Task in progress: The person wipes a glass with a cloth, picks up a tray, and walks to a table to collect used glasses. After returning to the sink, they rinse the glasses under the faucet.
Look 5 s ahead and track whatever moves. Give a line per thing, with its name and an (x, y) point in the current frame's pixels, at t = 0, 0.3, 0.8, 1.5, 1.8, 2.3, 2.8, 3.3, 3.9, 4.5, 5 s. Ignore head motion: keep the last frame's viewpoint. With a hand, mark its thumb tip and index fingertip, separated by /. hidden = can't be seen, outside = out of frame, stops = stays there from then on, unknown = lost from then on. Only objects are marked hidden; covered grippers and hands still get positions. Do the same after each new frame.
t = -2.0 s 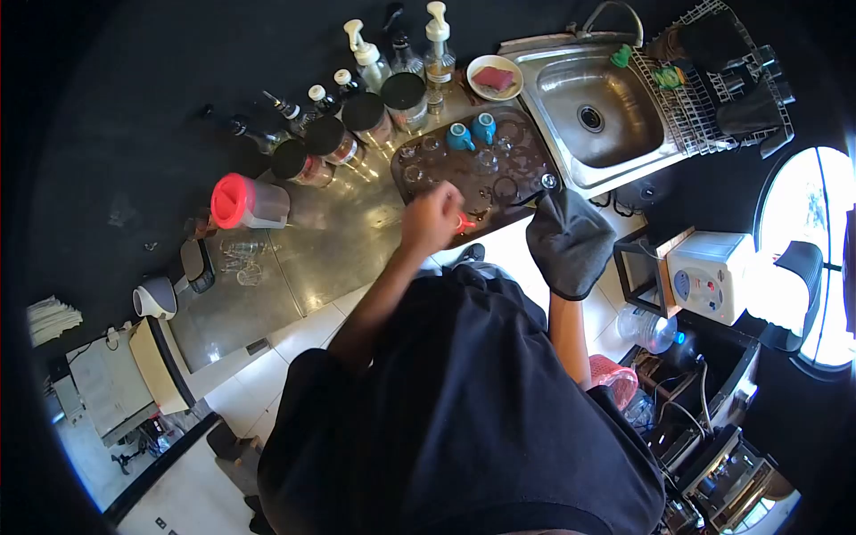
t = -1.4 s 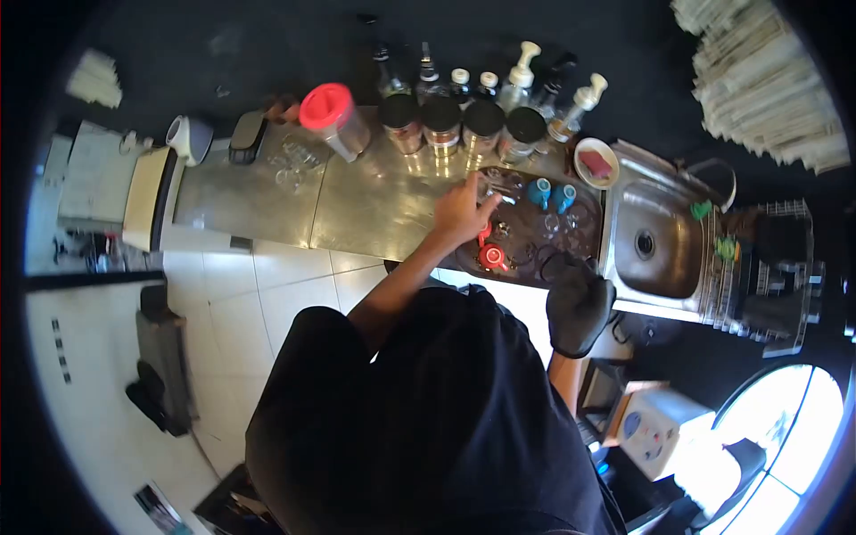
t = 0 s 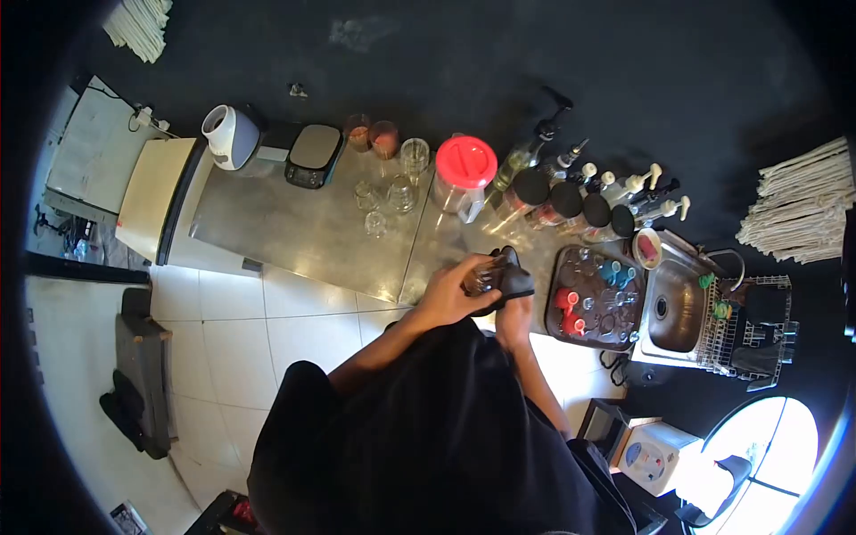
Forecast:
dark grey and yellow cloth: (511, 278) (497, 276) (514, 293) (550, 298) (596, 324) (699, 385) (681, 385) (666, 341) (576, 326) (507, 295) (574, 324)
clear drinking glass: (481, 278) (469, 286) (366, 221) (371, 215) stops
clear drinking glass: (643, 308) (643, 308) (643, 308) (643, 308) (643, 308) (643, 308) (631, 306) (653, 330) (573, 316) (426, 245) (409, 228)
left hand: (495, 292)/(489, 262) (480, 303)/(474, 268) (384, 226)/(365, 212) (389, 225)/(368, 206) (400, 229)/(372, 219) (593, 300)/(590, 291) (622, 309)/(625, 295) (654, 312)/(646, 335) (576, 308)/(566, 308) (433, 256)/(420, 238) (414, 240)/(407, 216)
right hand: (503, 284)/(501, 265) (497, 276)/(489, 264) (546, 285)/(522, 273) (581, 299)/(563, 279) (606, 331)/(607, 313) (692, 369)/(694, 372) (697, 393)/(696, 381) (658, 353)/(662, 333) (580, 319)/(570, 308) (537, 284)/(516, 273) (607, 337)/(601, 319)

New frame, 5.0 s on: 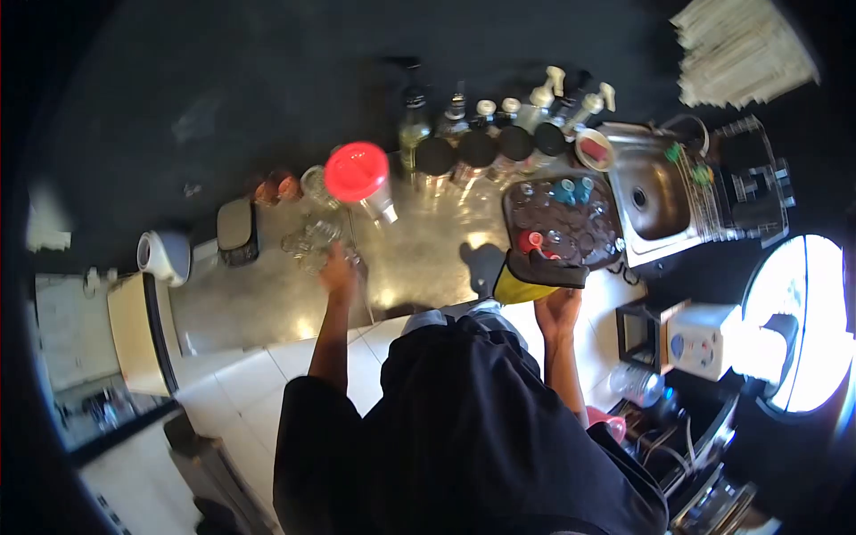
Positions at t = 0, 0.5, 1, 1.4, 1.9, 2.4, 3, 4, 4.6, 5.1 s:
dark grey and yellow cloth: (538, 276) (637, 287) (661, 293) (629, 252) (615, 263) (540, 288) (450, 282) (504, 274) (709, 284) (696, 270)
small red cup: (530, 242) (530, 242) (535, 243) (561, 233) (592, 258) (523, 288) (423, 283) (288, 272) (290, 278) (290, 278)
left hand: (355, 262)/(338, 244) (471, 259)/(463, 241) (535, 254)/(540, 231) (572, 228)/(559, 227) (595, 237)/(597, 240) (524, 278)/(522, 273) (431, 282)/(418, 274) (292, 265)/(281, 282) (354, 250)/(348, 247) (557, 273)/(562, 254)
right hand: (578, 273)/(563, 258) (663, 293)/(649, 275) (671, 294)/(664, 280) (632, 266)/(624, 251) (613, 286)/(602, 271) (542, 286)/(528, 283) (454, 273)/(444, 265) (549, 258)/(532, 248) (725, 312)/(715, 283) (717, 272)/(698, 266)

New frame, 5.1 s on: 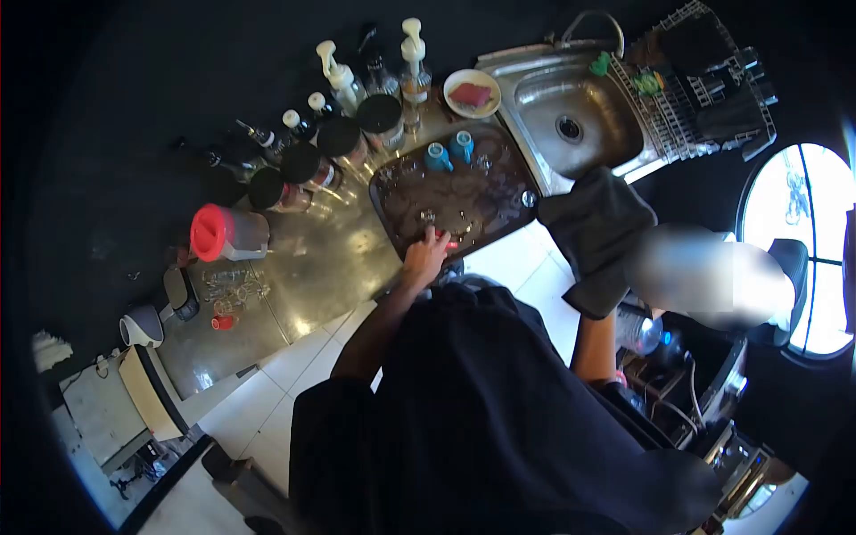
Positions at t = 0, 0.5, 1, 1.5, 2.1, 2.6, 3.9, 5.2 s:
dark grey and yellow cloth: (598, 234) (483, 250) (480, 311) (417, 296) (291, 299) (293, 316) (553, 285) (529, 244)
small red cup: (447, 245) (462, 231) (452, 249) (393, 294) (279, 318) (240, 338) (233, 324) (233, 324)
clear shot glass: (427, 217) (427, 217) (427, 217) (427, 217) (427, 217) (427, 217) (427, 217) (457, 188)
left hand: (446, 254)/(447, 232) (460, 210)/(468, 218) (465, 266)/(448, 226) (411, 305)/(388, 273) (276, 317)/(274, 309) (234, 336)/(234, 336) (290, 290)/(288, 288) (482, 153)/(474, 191)
right hand: (640, 231)/(599, 228) (486, 256)/(465, 238) (491, 309)/(459, 258) (415, 287)/(393, 274) (289, 295)/(295, 305) (297, 284)/(284, 289) (588, 305)/(571, 242) (543, 301)/(524, 279)

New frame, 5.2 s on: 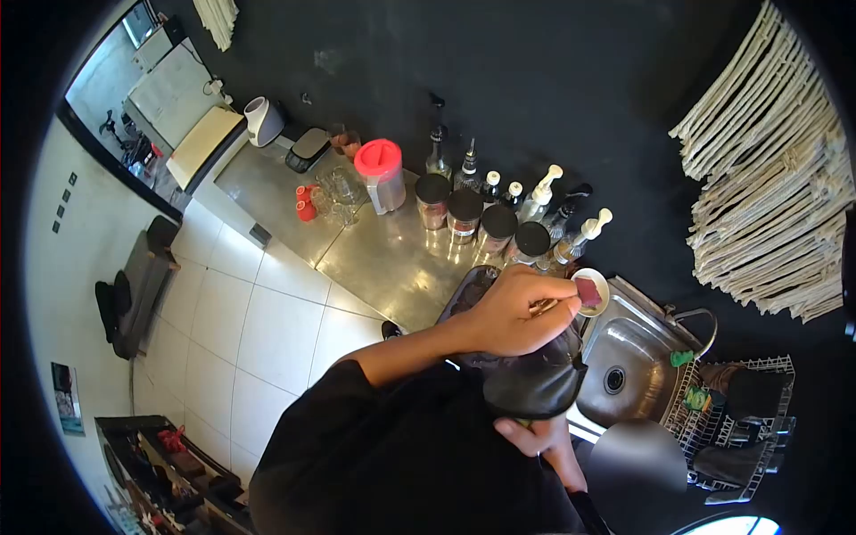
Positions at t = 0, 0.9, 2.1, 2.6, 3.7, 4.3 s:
dark grey and yellow cloth: (532, 379) (384, 265) (452, 257) (619, 426) (563, 415) (496, 345)
clear shot glass: (542, 308) (345, 236) (308, 213) stops
clear shot glass: (540, 384) (540, 384) (540, 384) (540, 384) (578, 376) (495, 324)
left hand: (569, 305)/(546, 317) (357, 219)/(365, 243) (316, 218)/(305, 211) (319, 234)/(297, 226) (579, 364)/(571, 370) (503, 333)/(494, 324)
right hand: (503, 414)/(508, 393) (377, 278)/(385, 269) (474, 259)/(491, 265) (536, 515)/(541, 519) (585, 399)/(588, 388) (544, 349)/(516, 317)

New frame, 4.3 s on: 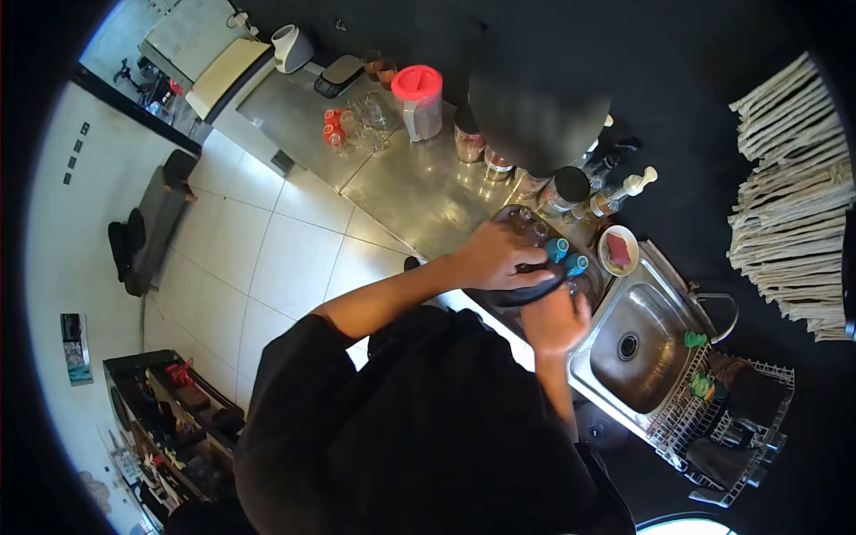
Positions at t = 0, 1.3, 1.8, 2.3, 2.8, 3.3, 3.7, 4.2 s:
dark grey and yellow cloth: (532, 286) (486, 268) (529, 340) (576, 397) (535, 294) (512, 296) (495, 276) (490, 219)
clear shot glass: (535, 263) (345, 147) stops
clear shot glass: (524, 211) (524, 211) (524, 211) (518, 212) (527, 261) (530, 251) (453, 192) (354, 157)
left hand: (542, 274)/(533, 263) (354, 151)/(344, 140) (405, 184)/(405, 179) (520, 219)/(522, 202) (532, 247)/(520, 255) (542, 230)/(528, 237) (445, 175)/(454, 183) (361, 158)/(350, 154)
right hand: (581, 298)/(556, 259) (491, 242)/(532, 252) (570, 372)/(594, 333) (607, 420)/(621, 396) (539, 304)/(539, 286) (520, 294)/(525, 265) (549, 274)/(523, 239) (521, 260)/(518, 225)

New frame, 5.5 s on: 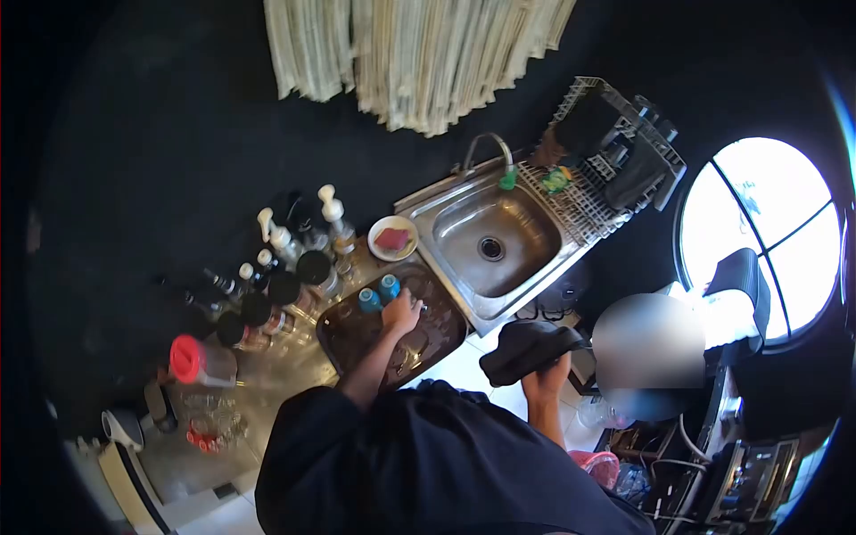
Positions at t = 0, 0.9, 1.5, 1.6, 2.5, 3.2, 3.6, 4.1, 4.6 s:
dark grey and yellow cloth: (530, 349) (356, 402) (297, 434) (294, 442) (322, 435) (454, 326) (453, 319) (361, 326) (359, 351)
clear shot glass: (419, 308) (339, 385) (248, 439) (238, 448) (238, 425) (246, 424) stops
clear shot glass: (345, 310) (345, 310) (345, 310) (345, 310) (345, 310) (345, 310) (342, 312) (357, 336) (351, 349)
left hand: (418, 303)/(409, 297) (335, 386)/(339, 384) (244, 445)/(241, 436) (237, 449)/(232, 446) (244, 424)/(228, 419) (347, 347)/(327, 322) (345, 315)/(329, 307) (346, 328)/(348, 340) (349, 347)/(344, 349)
right hand: (569, 338)/(544, 327) (372, 426)/(355, 414) (306, 402)/(290, 402) (312, 416)/(288, 409) (323, 421)/(300, 403) (490, 336)/(468, 321) (481, 310)/(460, 302) (376, 348)/(359, 341) (369, 329)/(346, 339)

